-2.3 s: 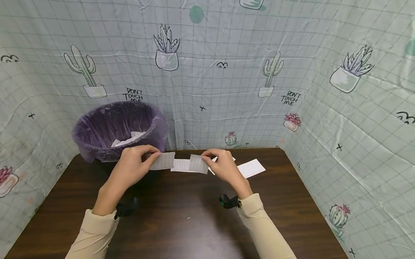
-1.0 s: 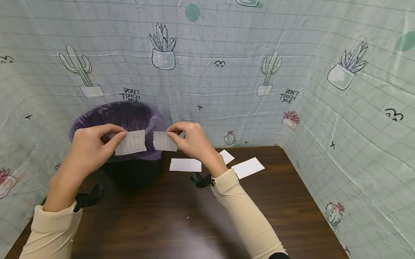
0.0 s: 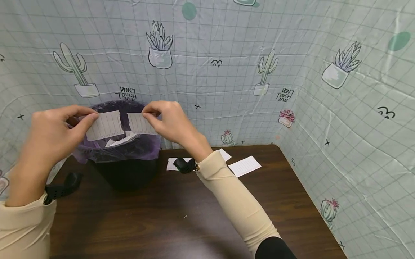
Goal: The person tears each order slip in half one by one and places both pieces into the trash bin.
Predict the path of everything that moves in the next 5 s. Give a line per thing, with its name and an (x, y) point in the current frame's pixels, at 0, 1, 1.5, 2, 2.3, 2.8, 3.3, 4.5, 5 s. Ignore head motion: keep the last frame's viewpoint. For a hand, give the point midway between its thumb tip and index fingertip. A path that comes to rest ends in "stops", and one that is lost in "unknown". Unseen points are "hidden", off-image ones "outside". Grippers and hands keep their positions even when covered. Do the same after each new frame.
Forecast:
torn half of white order slip: (105, 125) (95, 124) (96, 126) (97, 127) (95, 126) hidden hidden hidden hidden
torn half of white order slip: (141, 124) (130, 114) (127, 117) (128, 120) (129, 120) (126, 126) hidden hidden hidden
left hand: (101, 115) (91, 114) (93, 117) (94, 118) (92, 117) (92, 118) (114, 124) (170, 155) (174, 166)
right hand: (146, 116) (136, 107) (133, 109) (134, 112) (136, 112) (137, 114) (158, 116) (191, 155) (191, 159)

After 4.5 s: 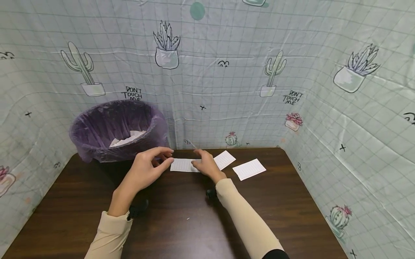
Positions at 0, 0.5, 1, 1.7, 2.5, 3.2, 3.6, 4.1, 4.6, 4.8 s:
white lined order slip: (185, 165) (186, 165) (187, 169) (189, 184) (197, 195) (197, 200) stops
left hand: (175, 156) (179, 167) (179, 168) (184, 176) (191, 189) (193, 197) (193, 196) (198, 193) stops
right hand: (195, 156) (196, 160) (194, 166) (198, 180) (206, 192) (205, 194) (205, 192) stops

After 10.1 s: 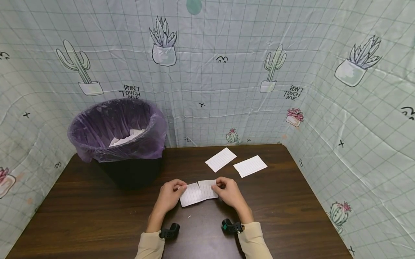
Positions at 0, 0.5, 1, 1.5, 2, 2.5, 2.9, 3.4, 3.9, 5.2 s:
white lined order slip: (198, 193) (195, 191) (193, 191) (191, 190) (189, 190) (186, 189) (186, 189) (187, 190) (187, 190) (177, 178)
torn half of white order slip: hidden hidden hidden hidden (210, 185) (213, 186) (214, 184) (215, 184) (213, 184) (201, 177)
left hand: (189, 185) (187, 184) (186, 183) (186, 184) (183, 183) (181, 183) (181, 184) (183, 184) (184, 184) (173, 170)
right hand: (215, 185) (215, 185) (216, 184) (216, 185) (217, 185) (220, 183) (222, 183) (222, 182) (221, 181) (208, 169)

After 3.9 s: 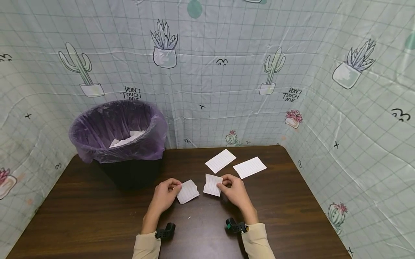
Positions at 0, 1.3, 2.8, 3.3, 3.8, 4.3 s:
white lined order slip: (187, 191) (177, 179) (157, 148) (134, 134) (115, 126) (108, 121)
torn half of white order slip: (213, 185) (202, 178) (186, 145) (175, 131) (161, 122) (147, 121)
left hand: (184, 185) (173, 171) (153, 140) (130, 127) (109, 118) (100, 113)
right hand: (221, 182) (208, 170) (194, 136) (182, 122) (170, 114) (156, 111)

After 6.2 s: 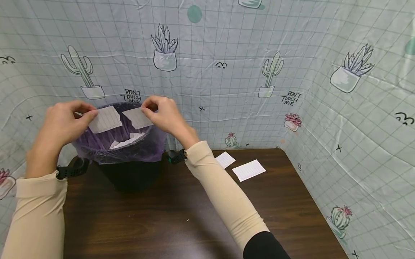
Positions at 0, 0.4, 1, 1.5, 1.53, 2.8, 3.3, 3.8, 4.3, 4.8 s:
left hand: (101, 112) (103, 111) (104, 114) (104, 114) (104, 114) (125, 121) (157, 133) (187, 153) (201, 169) (203, 175)
right hand: (144, 109) (143, 110) (139, 112) (138, 112) (138, 112) (147, 112) (174, 118) (202, 134) (215, 151) (219, 155)

